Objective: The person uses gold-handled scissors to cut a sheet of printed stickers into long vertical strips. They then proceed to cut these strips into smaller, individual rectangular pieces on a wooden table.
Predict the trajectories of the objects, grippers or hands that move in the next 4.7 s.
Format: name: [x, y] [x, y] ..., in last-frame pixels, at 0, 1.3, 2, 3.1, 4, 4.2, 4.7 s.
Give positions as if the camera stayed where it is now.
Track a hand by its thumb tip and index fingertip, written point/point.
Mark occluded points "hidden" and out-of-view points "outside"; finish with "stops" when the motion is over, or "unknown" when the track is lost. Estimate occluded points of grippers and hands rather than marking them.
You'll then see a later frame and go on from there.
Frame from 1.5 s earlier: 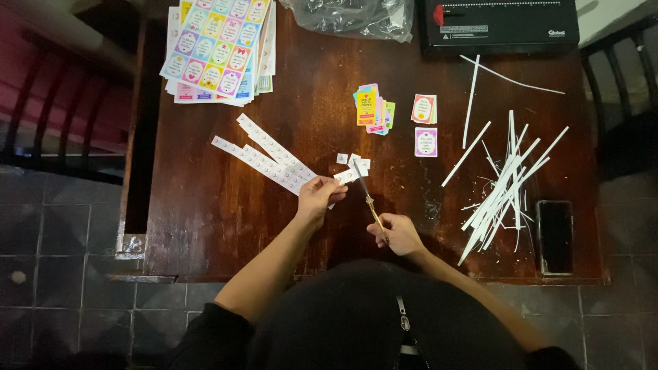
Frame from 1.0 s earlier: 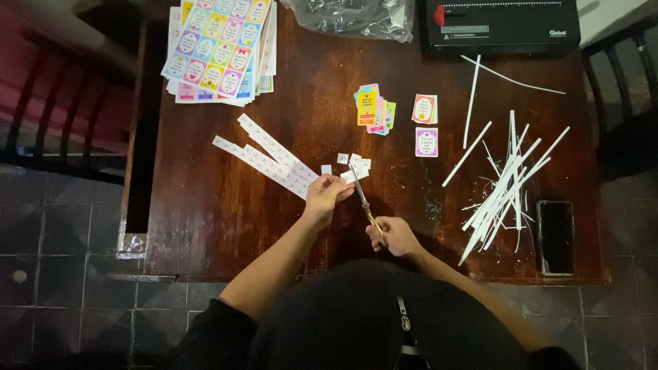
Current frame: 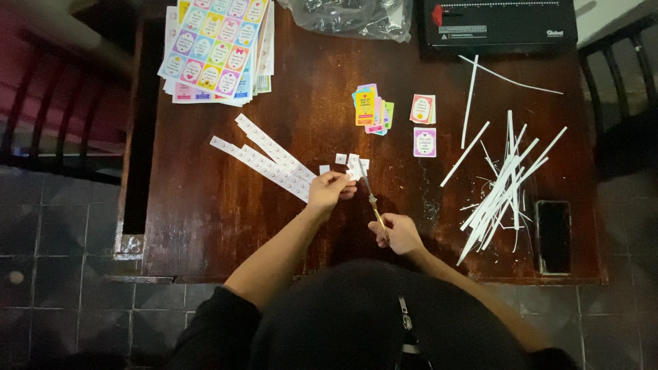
gold-handled scissors: [372, 198] [374, 184] [374, 155] [368, 192] stops
white printed sticker strip: hidden [292, 207] [313, 199] [307, 186] stops
left hand: [346, 174]/[348, 177] [348, 214]/[348, 208] [345, 202]/[345, 203] [350, 176]/[351, 173] [349, 176]/[350, 171] [349, 176]/[351, 172] [329, 176]/[333, 173]
right hand: [369, 223]/[377, 234] [361, 223]/[366, 218] [368, 194]/[372, 191] [370, 215]/[370, 228] [368, 220]/[371, 231] stops

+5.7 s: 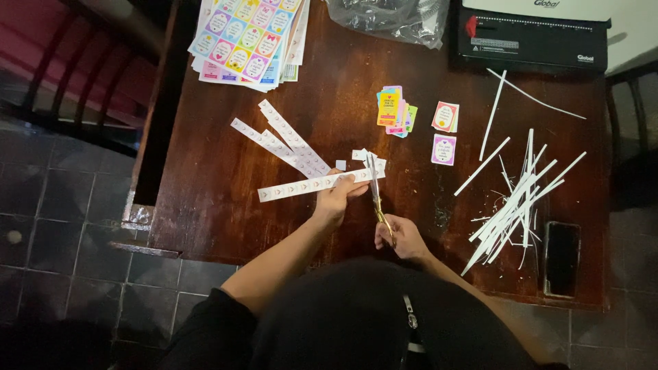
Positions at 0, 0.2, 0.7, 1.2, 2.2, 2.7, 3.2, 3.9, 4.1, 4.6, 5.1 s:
white printed sticker strip: [321, 184] [321, 183] [315, 182] [316, 169] [321, 167] [321, 166] [317, 167] [327, 165] stops
left hand: [350, 175]/[354, 173] [350, 175]/[354, 174] [350, 173]/[355, 173] [354, 162]/[353, 165] [357, 158]/[356, 160] [355, 159]/[356, 159] [334, 161]/[339, 159] [345, 160]/[349, 160] [345, 160]/[348, 160] [346, 161]/[347, 160] [349, 160]/[353, 159]
right hand: [378, 224]/[379, 234] [378, 224]/[379, 233] [376, 223]/[376, 232] [377, 217]/[381, 228] stops

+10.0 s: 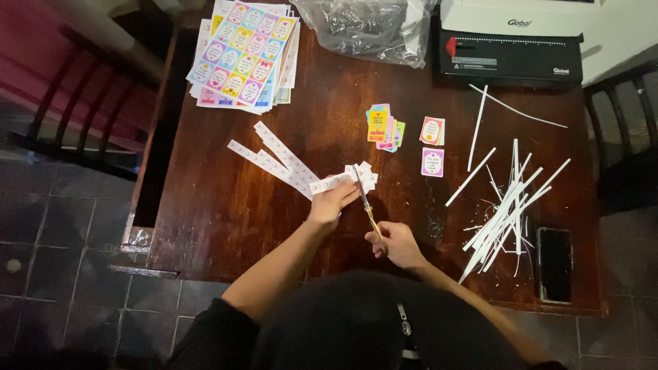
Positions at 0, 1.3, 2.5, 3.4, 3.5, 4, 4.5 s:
white printed sticker strip: [335, 181] [343, 178] [353, 175] [351, 175] [353, 174] [355, 177] [359, 180]

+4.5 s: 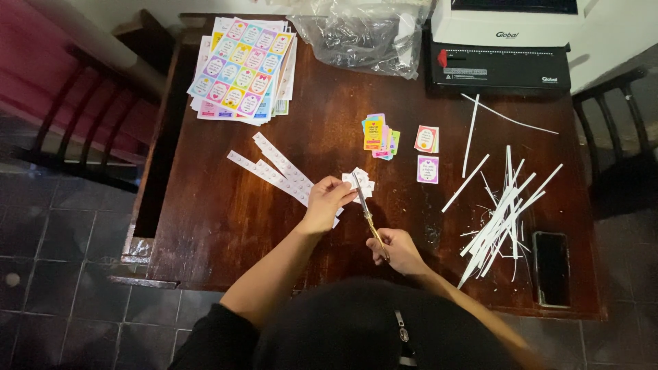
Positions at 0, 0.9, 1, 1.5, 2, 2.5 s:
gold-handled scissors: [367, 215] [393, 221] [391, 221] [383, 200] [388, 183] [371, 195]
white printed sticker strip: [292, 173] [292, 173] [292, 173] [271, 175] [297, 171] [309, 170]
left hand: [347, 184]/[346, 187] [324, 190]/[319, 179] [307, 205]/[300, 174] [299, 214]/[303, 191] [309, 196]/[310, 184] [315, 196]/[317, 183]
right hand: [366, 239]/[372, 249] [389, 255]/[397, 253] [390, 259]/[398, 251] [373, 221]/[372, 213] [377, 203]/[368, 207] [369, 217]/[369, 227]

